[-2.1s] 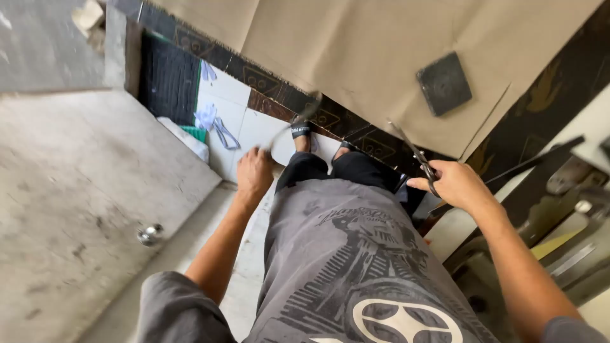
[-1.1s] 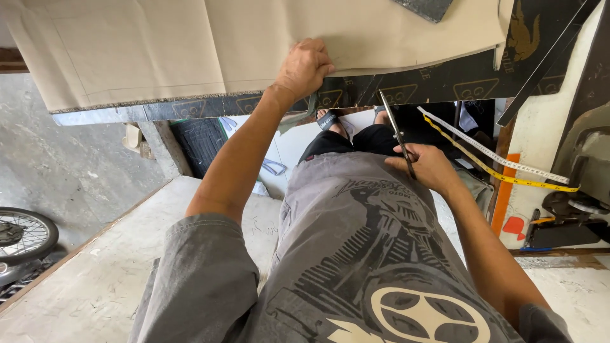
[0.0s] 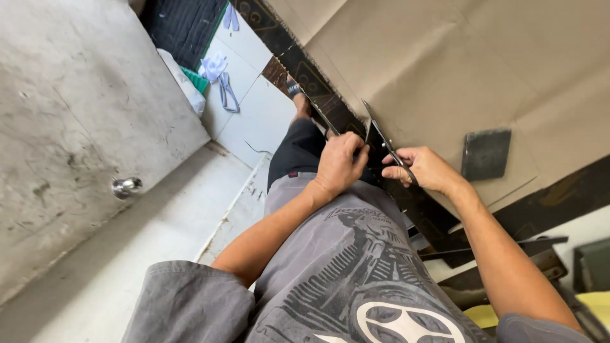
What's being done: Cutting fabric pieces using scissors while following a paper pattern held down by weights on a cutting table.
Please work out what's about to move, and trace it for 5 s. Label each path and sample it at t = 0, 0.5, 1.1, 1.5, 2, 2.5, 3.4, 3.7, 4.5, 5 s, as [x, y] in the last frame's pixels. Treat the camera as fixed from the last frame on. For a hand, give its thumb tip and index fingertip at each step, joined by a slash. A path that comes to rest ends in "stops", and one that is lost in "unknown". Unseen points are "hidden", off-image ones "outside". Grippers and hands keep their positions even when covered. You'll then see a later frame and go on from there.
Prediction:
metal tailor's scissors: [389, 145] [386, 139] [384, 132] [377, 126] [368, 112] [356, 95] [342, 72] [332, 58] [312, 33] [296, 18]
long beige fabric strip: [366, 133] [363, 130] [358, 116] [357, 116] [352, 110] [340, 102] [323, 80] [318, 81] [308, 87] [300, 81]
left hand: [368, 148]/[361, 148] [370, 146]/[369, 145] [352, 96]/[354, 117] [351, 102]/[353, 114] [345, 96]/[347, 111] [329, 77]/[335, 92] [305, 43]/[316, 59] [307, 46]/[314, 57] [279, 5]/[287, 21] outside/[269, 12]
right hand: [382, 174]/[384, 164] [379, 168]/[386, 161] [381, 163]/[381, 150] [370, 159]/[374, 145] [359, 145]/[365, 134] [348, 129]/[357, 122] [338, 108]/[347, 105] [325, 92]/[336, 89] [307, 72]/[321, 71] [288, 54]/[308, 56]

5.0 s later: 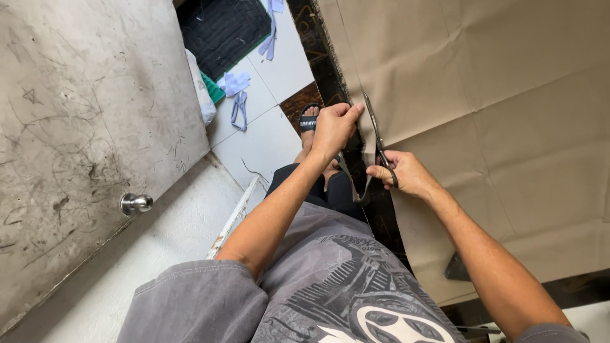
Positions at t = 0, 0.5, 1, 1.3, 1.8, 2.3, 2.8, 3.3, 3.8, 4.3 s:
metal tailor's scissors: [379, 143] [377, 126] [372, 106] [370, 89] [364, 73] [362, 54] [356, 32] [353, 17] [350, 5] outside
long beige fabric strip: [362, 186] [361, 180] [356, 165] [356, 149] [341, 99] [340, 60] [338, 54] [339, 46] [334, 44] [333, 38]
left hand: [359, 105]/[354, 123] [359, 88]/[352, 106] [354, 69]/[346, 91] [352, 70]/[346, 89] [348, 52]/[342, 73] [341, 25]/[335, 47] [341, 20]/[335, 43] [341, 22]/[335, 44] [340, 19]/[333, 42] [338, 16]/[332, 38]
right hand: [365, 169]/[378, 173] [363, 150]/[381, 159] [356, 135]/[375, 142] [348, 117]/[365, 125] [347, 102]/[355, 103] [346, 86]/[354, 86] [341, 63]/[350, 69] [339, 49]/[352, 59] [340, 43]/[355, 47] [332, 17]/[350, 26]

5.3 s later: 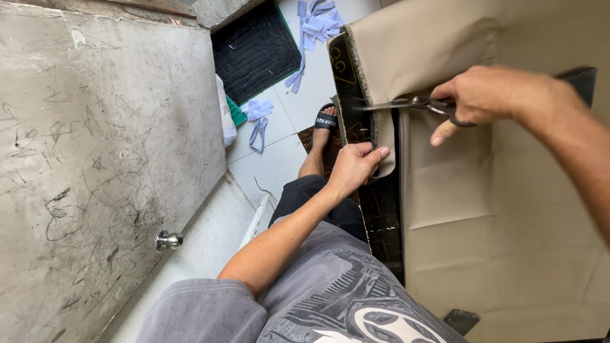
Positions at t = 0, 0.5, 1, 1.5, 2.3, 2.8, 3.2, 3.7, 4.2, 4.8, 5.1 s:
metal tailor's scissors: [419, 103] [411, 107] [420, 185] [426, 246] [350, 227] [363, 263] [359, 252] [335, 170] [326, 106] [344, 87] [345, 88]
long beige fabric strip: [381, 164] [363, 168] [197, 220] [213, 212] hidden hidden hidden hidden hidden hidden hidden
left hand: [387, 148]/[368, 165] [367, 160]/[348, 177] [167, 260]/[181, 257] [238, 232]/[229, 236] [389, 57]/[408, 13] outside/[358, 1] [317, 6]/outside [338, 9]/outside [416, 64]/[454, 44] [399, 22]/[372, 6] [399, 22]/[371, 10]
right hand: [430, 147]/[432, 102] [434, 145]/[453, 114] unknown

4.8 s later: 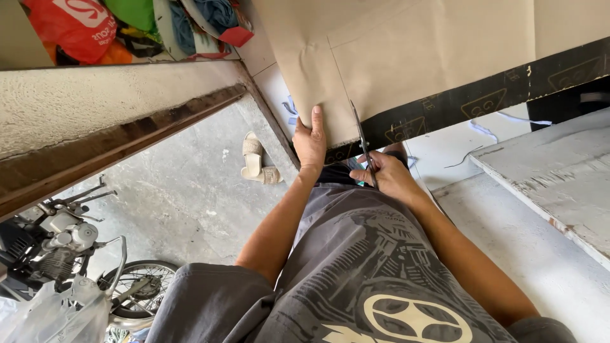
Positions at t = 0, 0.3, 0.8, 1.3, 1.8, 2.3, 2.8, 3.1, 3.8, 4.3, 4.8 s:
metal tailor's scissors: [365, 145] [366, 147] [361, 133] [352, 115] [347, 107] [345, 101] [344, 106] [362, 124] [570, 186] outside outside
left hand: [319, 105]/[308, 114] [320, 106]/[310, 116] [318, 108]/[314, 120] [316, 105]/[293, 102] [347, 66]/[269, 46] [344, 62]/[267, 47] [343, 68]/[267, 48] [331, 81]/[268, 56] [487, 40]/outside outside outside
right hand: [352, 176]/[359, 166] [351, 174]/[363, 173] [346, 160]/[359, 160] [335, 142]/[354, 148] [328, 134]/[348, 141] [327, 127]/[351, 136] [328, 135]/[349, 141] [353, 156]/[364, 155] [544, 190]/[532, 208] outside outside

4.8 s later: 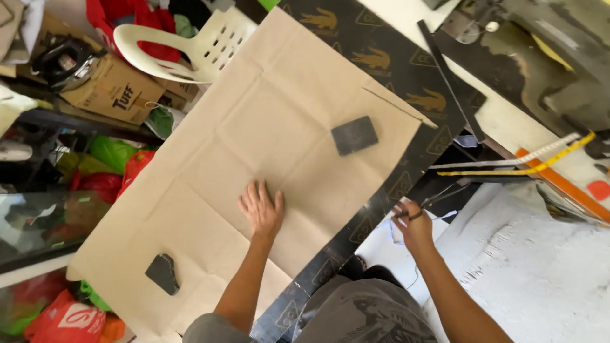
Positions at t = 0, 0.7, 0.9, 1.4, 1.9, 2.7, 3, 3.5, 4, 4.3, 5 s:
metal tailor's scissors: [431, 201] [448, 174] [431, 164] hidden hidden [470, 205] [464, 192] [406, 54] [414, 70] [454, 148] [430, 183]
left hand: [282, 196]/[263, 183] [283, 175]/[262, 163] [261, 206]/[239, 205] [218, 253]/[195, 261] [225, 247]/[203, 252] [259, 190]/[239, 183] [261, 189]/[240, 182] [375, 123]/[359, 112] [403, 166]/[389, 152] [405, 175]/[399, 166] [405, 165]/[380, 173]
right hand: [404, 204]/[405, 204] [408, 178]/[402, 180] [406, 169]/[402, 173] [412, 160]/[413, 165] [409, 161]/[408, 161] [459, 223]/[462, 227] [462, 217]/[471, 213] [414, 74]/[426, 68] [428, 83]/[435, 87] [470, 163]/[469, 160] [438, 208]/[443, 198]

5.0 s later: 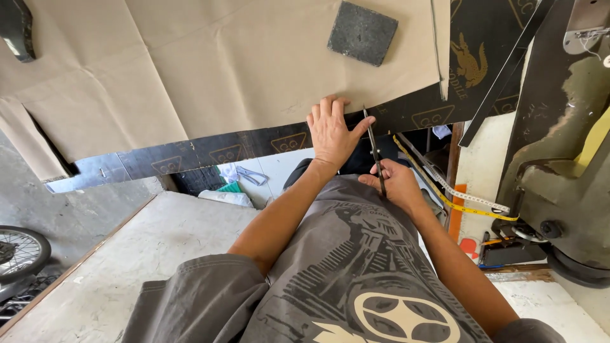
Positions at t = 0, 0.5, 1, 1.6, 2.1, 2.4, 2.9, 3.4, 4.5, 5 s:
metal tailor's scissors: [376, 154] [373, 155] [518, 12] outside outside outside outside outside outside outside
left hand: [373, 121]/[346, 106] [373, 123]/[347, 105] [409, 72]/[410, 56] [468, 30]/outside [449, 16]/outside [447, 19]/[455, 4] [450, 19]/[460, 8] [450, 38]/[445, 17] [401, 36]/[366, 4] [391, 35]/[353, 13]
right hand: [359, 181]/[372, 175] [360, 180]/[369, 179] [495, 53]/[512, 61] outside outside outside outside outside outside [436, 0]/outside

